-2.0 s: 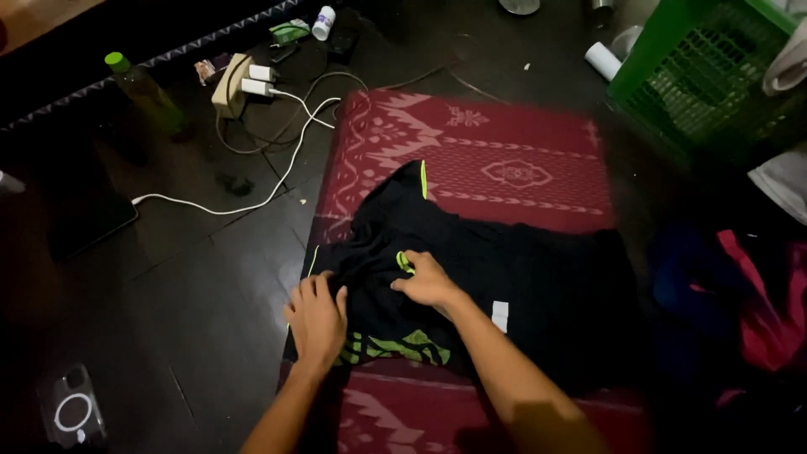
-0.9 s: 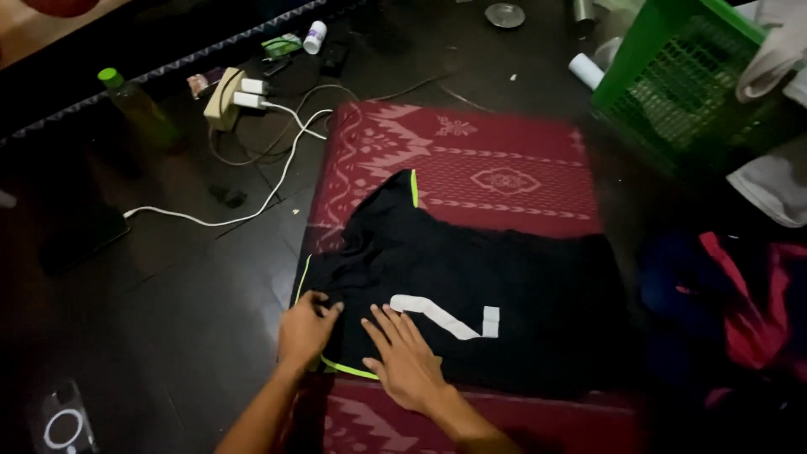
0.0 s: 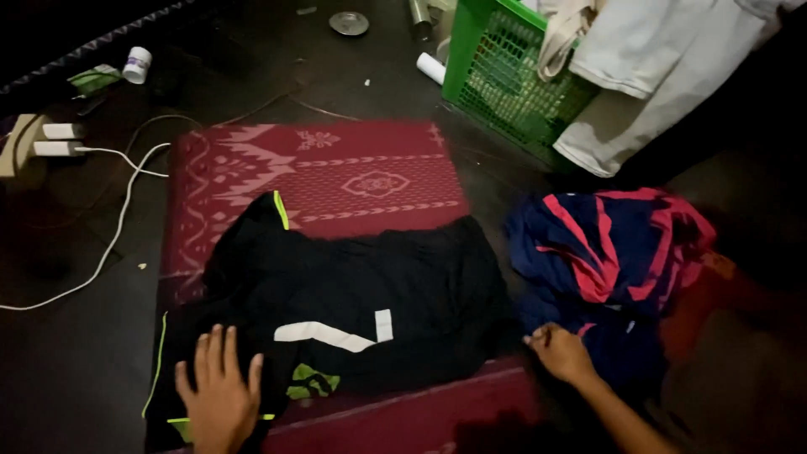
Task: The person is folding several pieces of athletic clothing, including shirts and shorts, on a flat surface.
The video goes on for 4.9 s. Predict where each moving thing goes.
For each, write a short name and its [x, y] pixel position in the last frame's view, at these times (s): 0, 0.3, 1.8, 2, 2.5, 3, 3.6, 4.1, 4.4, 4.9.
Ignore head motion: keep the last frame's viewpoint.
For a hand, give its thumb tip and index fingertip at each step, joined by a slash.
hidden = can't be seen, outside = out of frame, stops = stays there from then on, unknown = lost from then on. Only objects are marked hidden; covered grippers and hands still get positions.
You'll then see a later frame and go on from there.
black jersey with neon green pattern: [347, 309] [346, 308] [343, 322] [343, 321] [354, 325] [362, 351] [366, 341] [359, 338] stops
left hand: [256, 356]/[227, 329] [245, 359]/[213, 337] [238, 189]/[228, 186] [196, 183]/[192, 173] [234, 231]/[228, 218] [232, 409]/[232, 389] [194, 284]/[177, 281] [246, 281]/[236, 265] [264, 296]/[243, 263] [269, 401]/[256, 348]
right hand: [525, 336]/[537, 332] [517, 346]/[534, 344] [450, 257]/[464, 244] [457, 251]/[470, 242] [466, 257]/[465, 244] [494, 317]/[489, 310] [478, 269]/[484, 265] [444, 275]/[449, 246] [422, 297]/[437, 255] [423, 321]/[435, 285]

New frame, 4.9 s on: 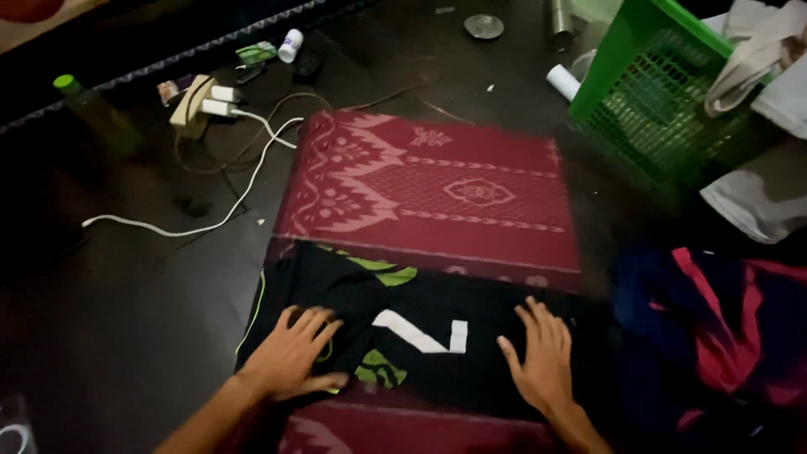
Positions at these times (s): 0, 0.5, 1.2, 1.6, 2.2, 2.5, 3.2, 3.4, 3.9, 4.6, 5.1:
black jersey with neon green pattern: [429, 334] [432, 338] [431, 334] [424, 334] [416, 339] [407, 341] [424, 336] [424, 338] [423, 337] [421, 337] [416, 335]
left hand: [342, 372]/[340, 319] [325, 373]/[328, 340] [336, 294]/[327, 284] [348, 326]/[336, 300] [375, 328]/[354, 283] [495, 343]/[490, 297] [546, 359]/[537, 318] [546, 360]/[537, 319] [543, 357]/[535, 316] [545, 361]/[538, 318] [547, 355]/[540, 314]
right hand: [502, 339]/[523, 306] [473, 359]/[489, 332] [472, 360]/[485, 332] [467, 358]/[481, 333] [567, 344]/[582, 333] [597, 336]/[614, 339] [578, 326]/[587, 326] [573, 323]/[582, 323] [586, 318]/[594, 316] [594, 327]/[620, 332] [603, 321]/[621, 322]

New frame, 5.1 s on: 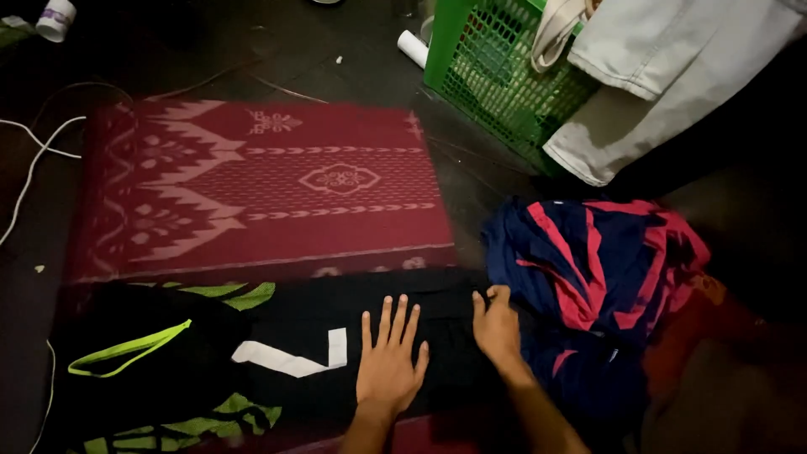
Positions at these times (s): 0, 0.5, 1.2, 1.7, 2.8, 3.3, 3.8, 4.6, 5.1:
black jersey with neon green pattern: [288, 357] [273, 355] [251, 362] [248, 360] [251, 361] [290, 366] [250, 371] [206, 374] [210, 375]
left hand: [426, 344]/[415, 304] [411, 339]/[406, 301] [377, 304]/[373, 298] [358, 312]/[350, 299] [372, 360]/[352, 317] [319, 351]/[281, 313] [252, 323]/[262, 298] [159, 352]/[154, 329] [196, 364]/[165, 327]
right hand: [479, 293]/[495, 289] [442, 288]/[457, 282] [397, 400]/[410, 358] [356, 419]/[370, 371] [401, 350]/[418, 337] [424, 342]/[439, 341] [356, 333]/[376, 303] [202, 449]/[225, 386] [236, 404]/[268, 351]

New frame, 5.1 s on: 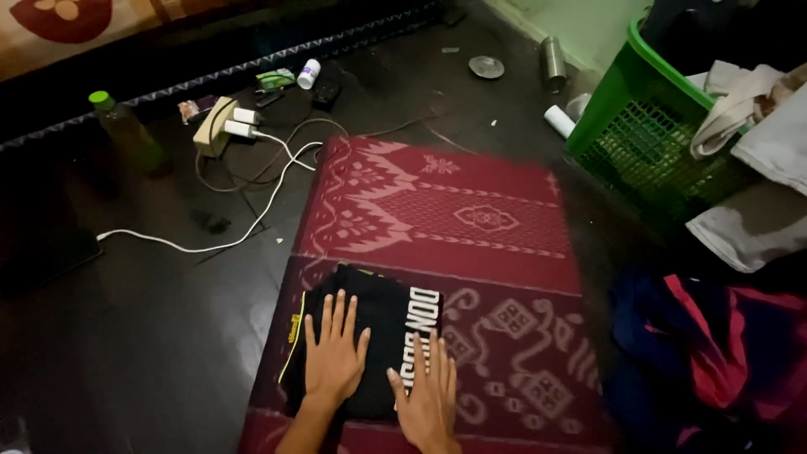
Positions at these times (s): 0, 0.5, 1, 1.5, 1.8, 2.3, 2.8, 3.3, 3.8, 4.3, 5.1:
black jersey with neon green pattern: [371, 343] [371, 343] [367, 335] [374, 331] [365, 344] [378, 349] [414, 371] [287, 356] [219, 357] [233, 355] [233, 355]
navy shorts with pink stripes: [700, 343] [700, 343] [700, 343] [700, 343] [700, 343] [700, 343] [700, 343] [700, 343] [700, 343] [700, 343] [684, 325]
left hand: [366, 329]/[351, 295] [368, 329]/[353, 293] [316, 412]/[333, 371] [315, 360]/[323, 334] [351, 337]/[355, 303] [330, 383]/[327, 301] [335, 421]/[355, 380] [234, 307]/[248, 305] [183, 319]/[160, 304] [304, 327]/[274, 286] [423, 357]/[404, 321]
right hand: [392, 369]/[419, 334] [395, 369]/[418, 337] [420, 418]/[416, 381] [433, 392]/[429, 369] [371, 381]/[388, 311] [421, 328]/[397, 290] [421, 337]/[408, 316] [360, 311]/[364, 294] [289, 322]/[302, 298] [476, 336]/[490, 310] [640, 364]/[685, 348]

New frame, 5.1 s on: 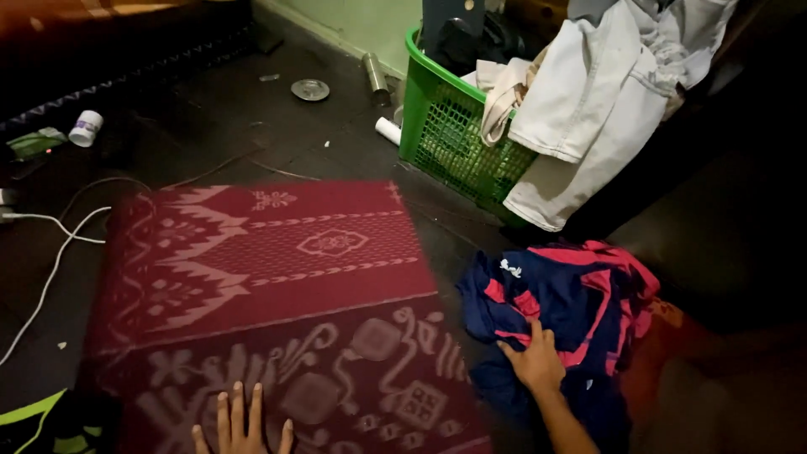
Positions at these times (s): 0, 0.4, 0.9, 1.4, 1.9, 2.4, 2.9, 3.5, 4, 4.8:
navy shorts with pink stripes: [523, 300] [492, 337] [438, 349] [366, 402] [362, 393] [488, 372] [400, 376] [357, 404] [354, 397] [348, 373]
left hand: [286, 419]/[256, 388] [287, 420]/[255, 387] [288, 417]/[255, 383] [291, 421]/[261, 378] [292, 433]/[286, 405] outside/[443, 413] [288, 424]/[266, 424] outside outside [238, 355]/[226, 357]
right hand: [500, 346]/[531, 319] [457, 385]/[472, 380] [412, 381]/[429, 325] [392, 353]/[385, 341] [416, 326]/[407, 305] [603, 271]/[607, 265] [331, 284]/[333, 250] outside outside [409, 291]/[412, 275]

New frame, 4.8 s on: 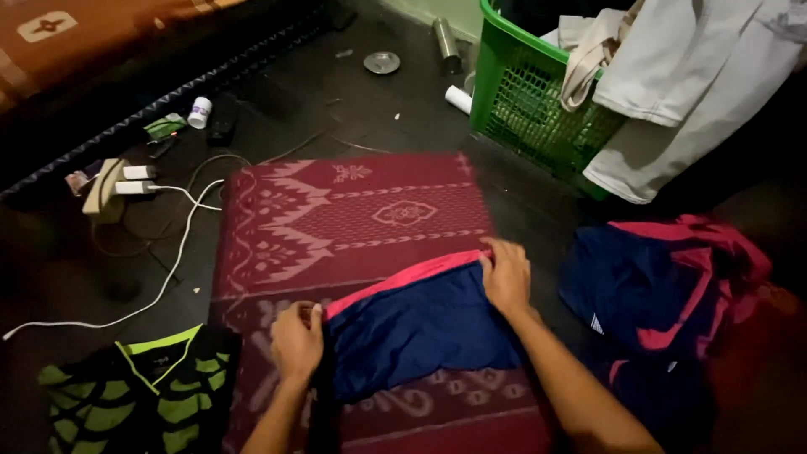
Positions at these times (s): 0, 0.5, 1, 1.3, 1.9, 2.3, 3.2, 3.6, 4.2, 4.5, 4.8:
navy shorts with pink stripes: [419, 330] [419, 330] [386, 353] [376, 355] [380, 354] [380, 360] [376, 355] [337, 372] [317, 385] [328, 386] [330, 387]
left hand: [323, 307]/[313, 309] [341, 358]/[327, 356] [295, 372]/[269, 371] [354, 364]/[339, 324] [432, 349]/[418, 316] [406, 338]/[403, 317] [361, 328]/[379, 322] [295, 324]/[342, 329] [285, 347]/[282, 335] [294, 363]/[238, 349] [304, 378]/[281, 358]
right hand: [478, 258]/[482, 243] [515, 306]/[527, 295] [498, 324]/[515, 330] [448, 344]/[460, 313] [478, 341]/[505, 329] [477, 335]/[495, 321] [451, 322]/[459, 307] [311, 420]/[322, 364] [336, 393]/[341, 374] [367, 364]/[397, 343] [371, 362]/[379, 347]

